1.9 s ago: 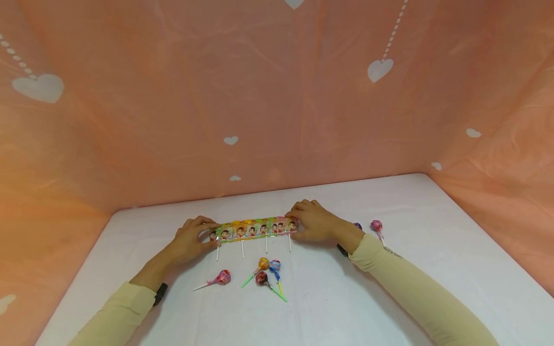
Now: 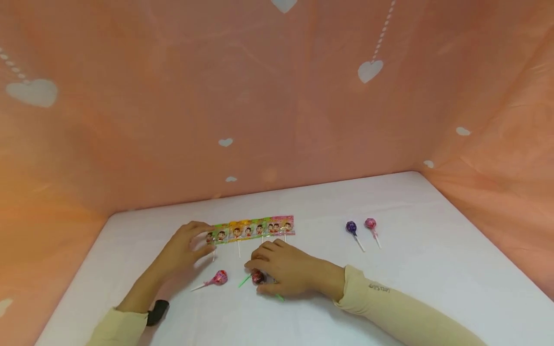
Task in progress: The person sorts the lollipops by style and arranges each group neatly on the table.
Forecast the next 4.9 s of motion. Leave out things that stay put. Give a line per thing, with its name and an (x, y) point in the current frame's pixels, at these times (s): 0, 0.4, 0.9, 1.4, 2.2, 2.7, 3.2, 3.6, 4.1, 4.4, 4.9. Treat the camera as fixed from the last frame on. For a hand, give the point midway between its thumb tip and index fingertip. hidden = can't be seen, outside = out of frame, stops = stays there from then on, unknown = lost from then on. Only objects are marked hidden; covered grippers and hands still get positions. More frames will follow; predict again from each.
pink lollipop with white stick: (219, 279) (221, 277) (220, 278) (220, 277) (218, 278) (209, 273) (201, 270) stops
dark red lollipop with green stick: hidden (277, 272) (292, 266) (296, 261) (298, 264) (297, 265) (296, 265) (296, 265) (296, 265) (296, 262) (292, 261)
orange lollipop with green stick: hidden (267, 275) (279, 255) (277, 253) (280, 259) stops

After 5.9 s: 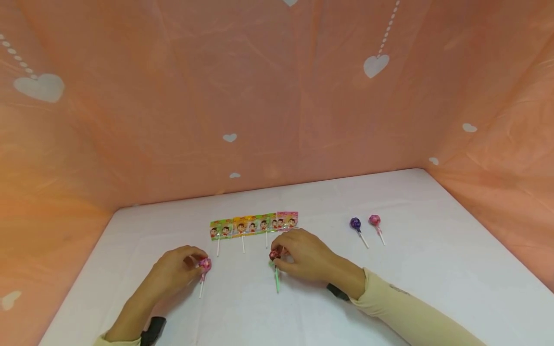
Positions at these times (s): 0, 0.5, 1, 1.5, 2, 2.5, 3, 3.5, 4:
dark red lollipop with green stick: (274, 256) (274, 251) (261, 257) (252, 255) (242, 256) (236, 257) (227, 260) (224, 260) (223, 262)
right hand: (270, 256) (269, 253) (257, 258) (248, 257) (236, 257) (231, 259) (222, 263) stops

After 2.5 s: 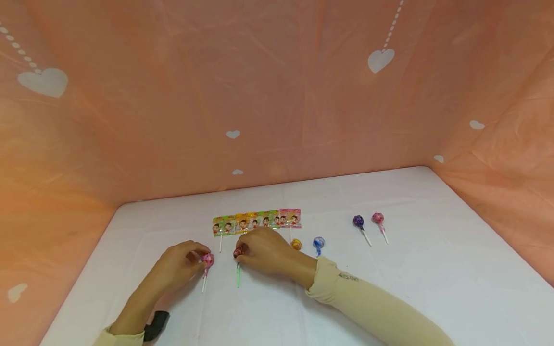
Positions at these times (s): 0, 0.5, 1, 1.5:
dark red lollipop with green stick: (238, 254) (229, 257) (226, 256) (225, 258)
right hand: (233, 256) (224, 259) stops

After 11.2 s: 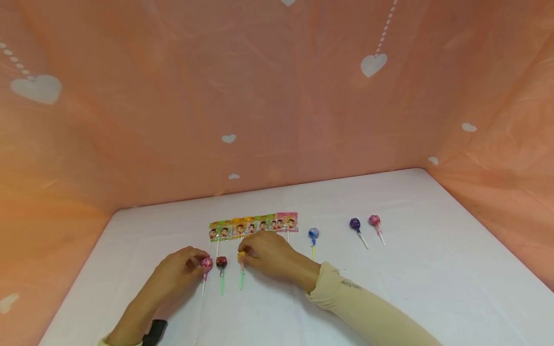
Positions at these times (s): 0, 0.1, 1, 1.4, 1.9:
right hand: (235, 258) (233, 258) (232, 259) (236, 254) (262, 245)

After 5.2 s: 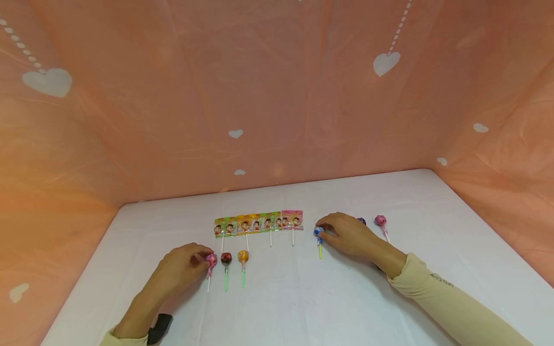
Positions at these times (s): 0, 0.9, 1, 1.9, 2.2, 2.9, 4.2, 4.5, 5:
blue lollipop with yellow stick: (318, 235) (322, 226) (323, 226) (317, 228) (310, 230) (295, 235) (275, 241) (270, 244) (264, 251)
right hand: (314, 232) (319, 224) (320, 224) (314, 226) (306, 229) (289, 234) (270, 241) (265, 243) (257, 249)

